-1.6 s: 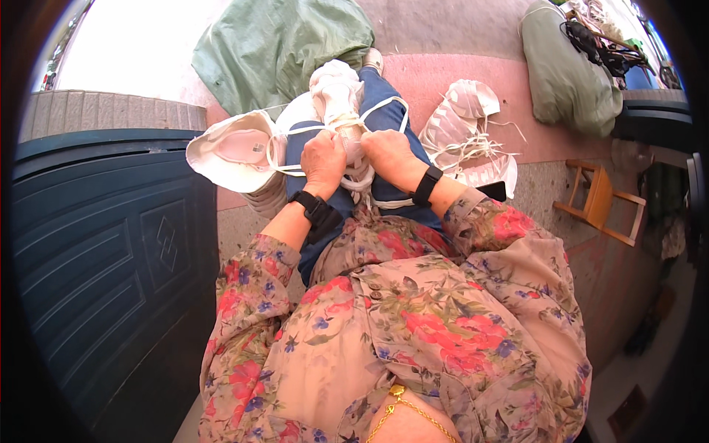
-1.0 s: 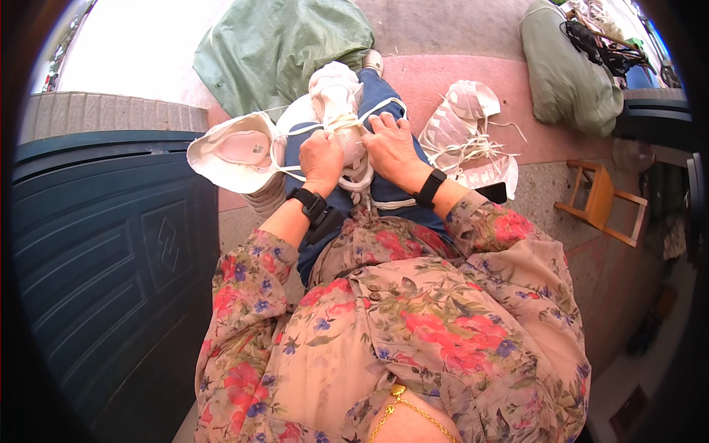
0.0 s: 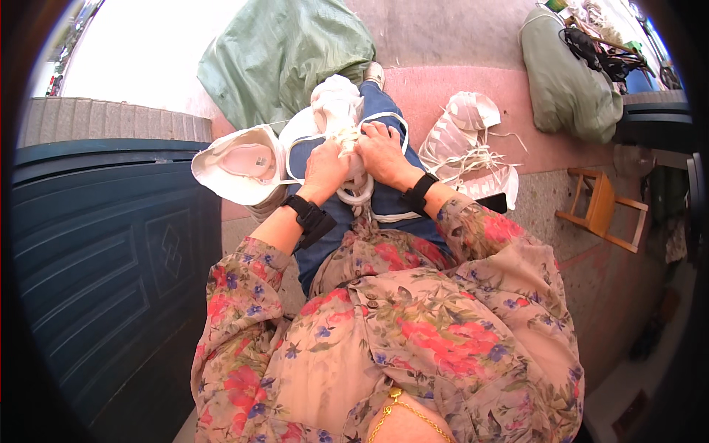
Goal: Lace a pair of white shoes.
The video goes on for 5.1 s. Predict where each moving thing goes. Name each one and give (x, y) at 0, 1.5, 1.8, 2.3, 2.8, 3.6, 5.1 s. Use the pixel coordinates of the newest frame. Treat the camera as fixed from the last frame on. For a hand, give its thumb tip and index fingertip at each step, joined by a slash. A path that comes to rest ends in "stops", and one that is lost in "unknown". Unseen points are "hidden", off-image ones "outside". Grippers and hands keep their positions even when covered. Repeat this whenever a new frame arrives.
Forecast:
white shoelace: (346, 135) (341, 149) (339, 146) (340, 144) (343, 143) (346, 154) (342, 150)
left hand: (346, 152)/(337, 152) (344, 172)/(347, 165) (311, 146)/(309, 129) (310, 138)/(311, 122) (333, 146)/(333, 130) (218, 179)/(218, 172) (317, 163)/(318, 161)
right hand: (363, 151)/(361, 144) (349, 153)/(343, 145) (346, 146)/(343, 140) (348, 141)/(345, 137) (349, 137)/(343, 136) (440, 121)/(443, 113) (352, 128)/(344, 117)

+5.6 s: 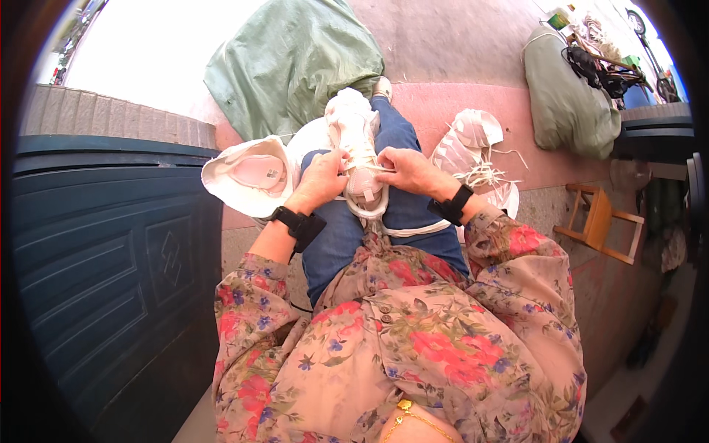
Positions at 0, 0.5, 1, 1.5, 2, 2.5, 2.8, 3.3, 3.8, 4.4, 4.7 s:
left hand: (343, 173)/(345, 159) (346, 173)/(347, 164) (350, 169)/(343, 172) (320, 162)/(319, 162) (310, 163)/(307, 171) (255, 152)/(259, 147) (262, 157)/(267, 152) (335, 174)/(331, 165) (329, 178)/(330, 179) (348, 164)/(342, 167) (350, 176)/(343, 178)
right hand: (380, 174)/(383, 163) (372, 163)/(384, 162) (370, 161)/(381, 163) (388, 153)/(391, 150) (408, 102)/(400, 102) (426, 162)/(429, 148) (396, 181)/(394, 171) (387, 165)/(391, 170) (383, 166)/(379, 164) (382, 161)/(388, 160) (378, 168)/(386, 165)

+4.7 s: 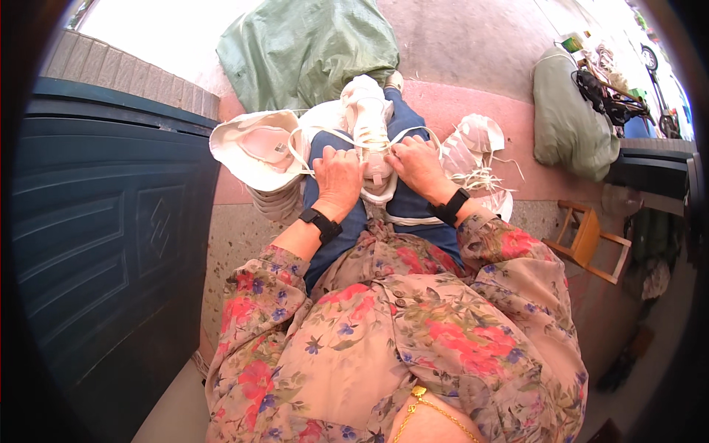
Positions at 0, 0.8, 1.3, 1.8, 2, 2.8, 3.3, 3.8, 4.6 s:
white shoelace: (373, 143) (377, 141) (374, 143) (372, 140) (371, 140) (440, 147) (432, 113) (431, 107) (369, 146)
left hand: (360, 161)/(353, 162) (343, 146)/(339, 149) (341, 146)/(337, 149) (351, 150)/(347, 154) (337, 137)/(335, 136) (388, 147)/(378, 140) (395, 145)/(397, 140) (406, 144)/(408, 138) (317, 145)/(322, 144)
right hand: (390, 156)/(396, 154) (427, 114)/(424, 119) (377, 168)/(376, 177) (363, 160)/(364, 159) (373, 173)/(373, 179) (545, 167)/(526, 171) (531, 104)/(509, 103) (551, 50)/(538, 46) (401, 162)/(399, 162)

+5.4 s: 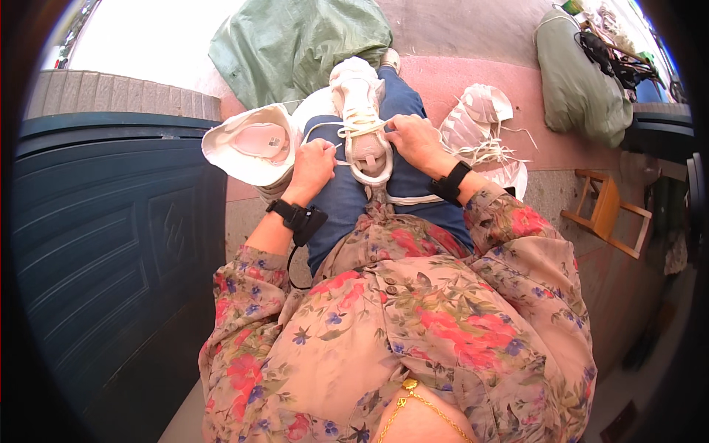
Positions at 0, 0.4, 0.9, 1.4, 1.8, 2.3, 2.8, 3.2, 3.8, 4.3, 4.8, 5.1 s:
white shoelace: (361, 126) (355, 128) (353, 128) (358, 123) (349, 108) (312, 147) (312, 147) (312, 147) (312, 147) hidden hidden hidden
bunch of unlaced white shoe uppers: (235, 150) (235, 150) (235, 150) (235, 150) (235, 150) (235, 150) (226, 137) (290, 109) (321, 115) (366, 111) (365, 134) (364, 115)
left hand: (334, 148)/(336, 152) (340, 138)/(336, 144) (352, 147)/(345, 142) (356, 149)/(354, 149) (352, 90)/(351, 94) (238, 105)/(213, 94) (219, 102)/(216, 97) (287, 147)/(287, 134) (295, 144)/(292, 135) (353, 164)/(353, 146) (357, 191)/(359, 172) (360, 168)/(367, 151)
right hand: (389, 135)/(393, 132) (390, 136)/(396, 137) (385, 142)/(392, 141) (390, 145)/(391, 144) (359, 86)/(360, 87) (407, 85)/(407, 73) (274, 174)/(275, 152) (281, 129)/(285, 125) (340, 121)/(333, 112) (404, 91)/(389, 89) (382, 138)/(363, 148) (386, 143)/(367, 148)

